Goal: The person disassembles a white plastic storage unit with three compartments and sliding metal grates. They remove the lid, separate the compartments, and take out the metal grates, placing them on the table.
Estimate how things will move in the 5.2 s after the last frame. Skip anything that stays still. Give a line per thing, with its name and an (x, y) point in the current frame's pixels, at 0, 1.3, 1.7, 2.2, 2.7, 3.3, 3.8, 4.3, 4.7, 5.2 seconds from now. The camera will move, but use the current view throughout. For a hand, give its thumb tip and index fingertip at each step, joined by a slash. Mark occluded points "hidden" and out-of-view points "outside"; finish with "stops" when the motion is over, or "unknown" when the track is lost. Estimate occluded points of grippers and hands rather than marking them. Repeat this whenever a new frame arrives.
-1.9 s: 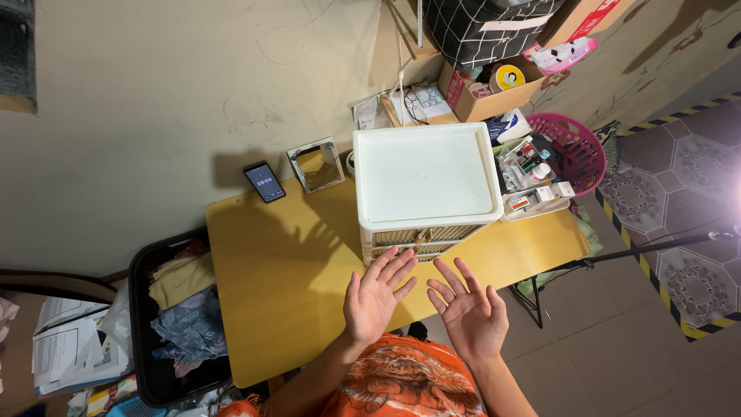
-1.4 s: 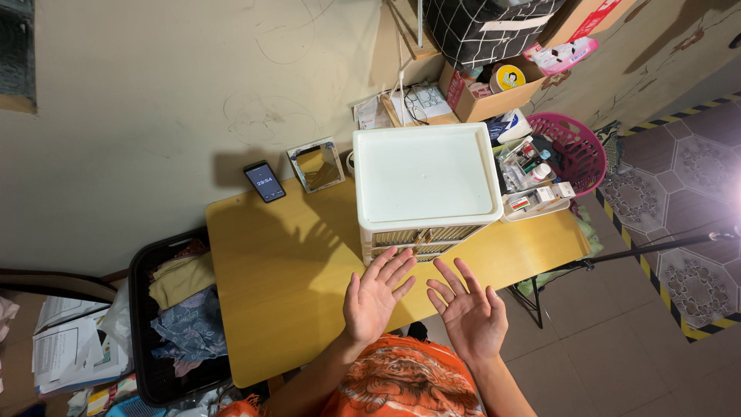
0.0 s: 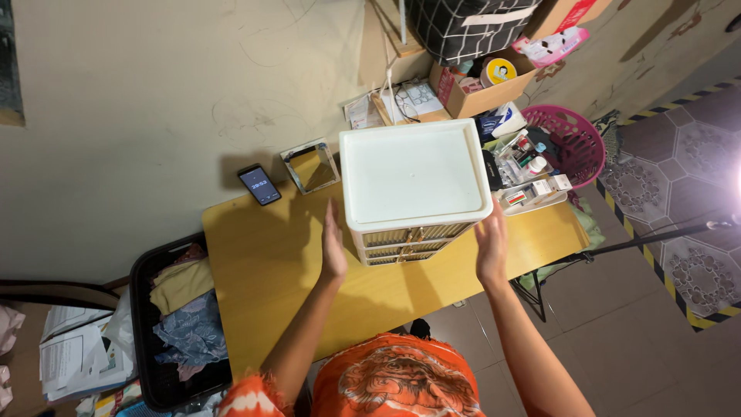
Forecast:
white plastic lid: (413, 175) (482, 203) (491, 202) (493, 200) (487, 202) (487, 203) (489, 204) (494, 198) (507, 192) (498, 192)
white three-compartment storage unit: (408, 241) (466, 266) (472, 264) (504, 263) (494, 265) (492, 267) (498, 267) (482, 261) (486, 263) (490, 264)
left hand: (327, 218)/(332, 200) (390, 237)/(412, 238) (420, 254)/(407, 211) (440, 248)/(415, 202) (441, 258)/(406, 216) (435, 256)/(408, 225) (432, 263)/(410, 217) (443, 229)/(437, 193) (570, 265)/(591, 220) (566, 269)/(568, 245)
right hand: (495, 220)/(493, 198) (555, 263)/(534, 237) (524, 271)/(549, 246) (401, 240)/(436, 235) (400, 232)/(419, 238) (399, 239)/(417, 238) (401, 234)/(421, 241) (554, 220)/(574, 213) (574, 256)/(578, 240) (532, 270)/(556, 249)

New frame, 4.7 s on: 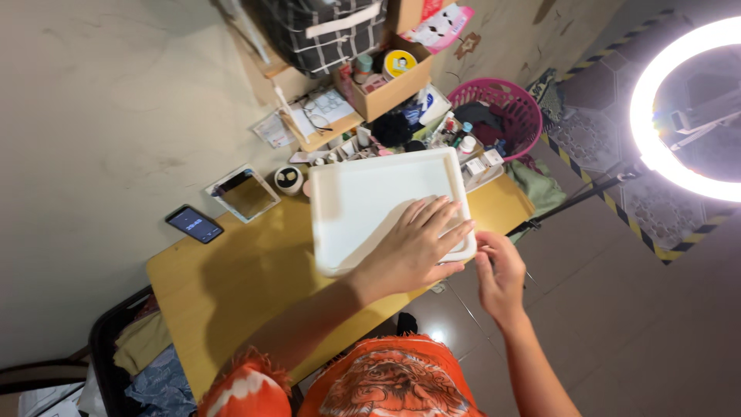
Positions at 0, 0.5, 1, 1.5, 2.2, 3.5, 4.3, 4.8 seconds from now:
white plastic lid: (388, 208) (389, 206) (390, 204) (388, 204) (394, 220) (396, 222) (389, 223) (387, 227)
white three-compartment storage unit: (389, 280) (407, 275) (406, 272) (402, 273) (398, 278) (396, 282) (393, 281) (391, 287)
left hand: (460, 269)/(468, 220) (468, 269)/(466, 244) (474, 265)/(467, 244) (474, 262)/(478, 251) (435, 165)/(437, 147) (428, 163)/(428, 137) (316, 189)/(322, 176) (310, 190)/(326, 182)
right hand: (476, 252)/(478, 235) (449, 270)/(465, 246) (455, 265)/(466, 248) (453, 266)/(464, 249) (447, 267)/(457, 246) (475, 269)/(493, 245) (328, 183)/(334, 176) (326, 187)/(328, 178)

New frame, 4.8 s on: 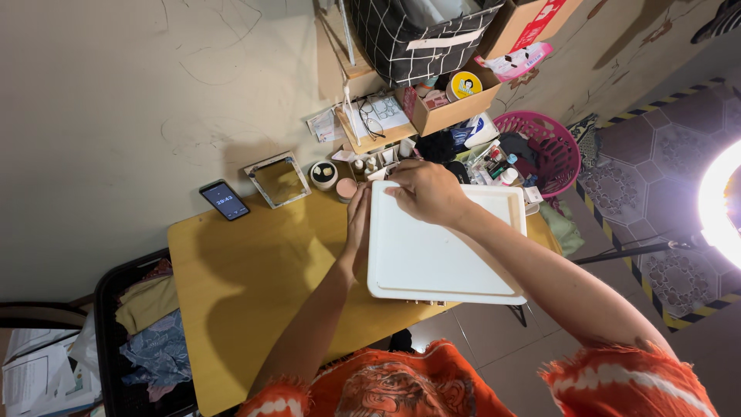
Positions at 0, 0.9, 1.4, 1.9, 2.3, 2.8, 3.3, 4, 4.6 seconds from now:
white plastic lid: (442, 243) (442, 243) (439, 243) (443, 237) (435, 231) (439, 233) (435, 234) (459, 215) (439, 217)
white three-compartment storage unit: (426, 301) (426, 300) (423, 301) (431, 297) (431, 288) (430, 290) (421, 291) (442, 278) (470, 235)
left hand: (366, 190)/(381, 185) (365, 191)/(385, 189) (356, 188)/(375, 188) (418, 183)/(408, 180) (473, 187)/(458, 174) (491, 185)/(473, 182) (489, 187)/(471, 183) (498, 140)/(470, 141) (394, 145)/(373, 160)
right hand: (391, 192)/(392, 183) (391, 188)/(393, 179) (393, 191)/(393, 180) (516, 209)/(523, 189) (524, 259)/(518, 245) (486, 290)/(509, 252) (474, 287)/(496, 262) (475, 288)/(493, 265) (515, 321)/(513, 289)

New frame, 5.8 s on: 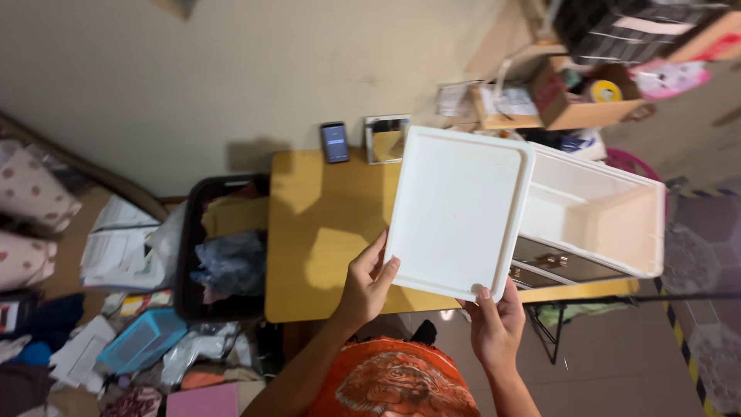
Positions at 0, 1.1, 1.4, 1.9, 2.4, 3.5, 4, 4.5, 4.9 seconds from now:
white plastic lid: (459, 214) (287, 215) (281, 205) (279, 206) (278, 203) (297, 206) stops
white three-compartment storage unit: (585, 226) (585, 226) (585, 226) (585, 226) (585, 226) (585, 226) (585, 226) (585, 226) (516, 231)
left hand: (395, 260)/(390, 228) (273, 252)/(265, 241) (266, 238)/(261, 225) (264, 238)/(257, 227) (268, 236)/(255, 227) (380, 234)/(377, 212) (437, 257)/(441, 231) (499, 253)/(507, 240) (514, 247)/(522, 238)
right hand: (485, 289)/(484, 270) (329, 243)/(331, 235) (317, 234)/(319, 227) (309, 233)/(310, 228) (306, 233)/(311, 217) (390, 275)/(411, 255) (440, 300)/(457, 277) (532, 312)/(547, 286) (557, 307)/(570, 282)

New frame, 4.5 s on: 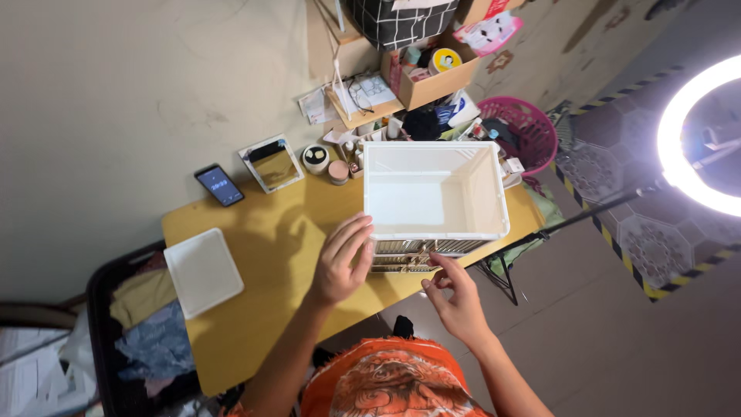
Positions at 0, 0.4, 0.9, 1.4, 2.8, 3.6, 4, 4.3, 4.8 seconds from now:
left hand: (365, 243)/(367, 229) (370, 234)/(374, 223) (381, 232)/(376, 229) (379, 241)/(375, 233) (374, 243)/(376, 233) (380, 243)/(377, 237) (382, 243)/(378, 237) stops
right hand: (425, 283)/(429, 254) (432, 273)/(434, 246) (416, 247)/(419, 236) (393, 240)/(397, 231) (395, 261)/(408, 246) (387, 254)/(394, 249) (390, 253)/(397, 246) (416, 254)/(433, 249) (445, 256)/(456, 254)

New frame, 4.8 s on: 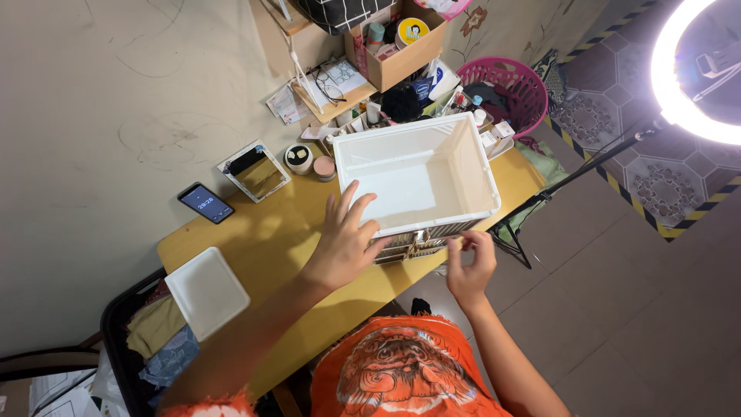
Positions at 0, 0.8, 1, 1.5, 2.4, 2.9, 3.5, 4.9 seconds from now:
white three-compartment storage unit: (415, 185) (413, 190) (406, 188) (370, 196) (328, 218) (389, 224) (406, 229) (405, 231)
left hand: (388, 242)/(374, 233) (388, 240)/(375, 235) (385, 233)/(372, 229) (355, 235)/(340, 238) (264, 254)/(254, 275) (299, 264)/(305, 274) (329, 273)/(336, 286) (331, 276)/(337, 282)
right hand: (451, 240)/(463, 236) (462, 247)/(455, 249) (461, 246)/(450, 250) (447, 243)/(433, 253) (433, 207)/(427, 214) (469, 186)/(480, 182) (472, 180)/(486, 174) (466, 191)/(483, 171)

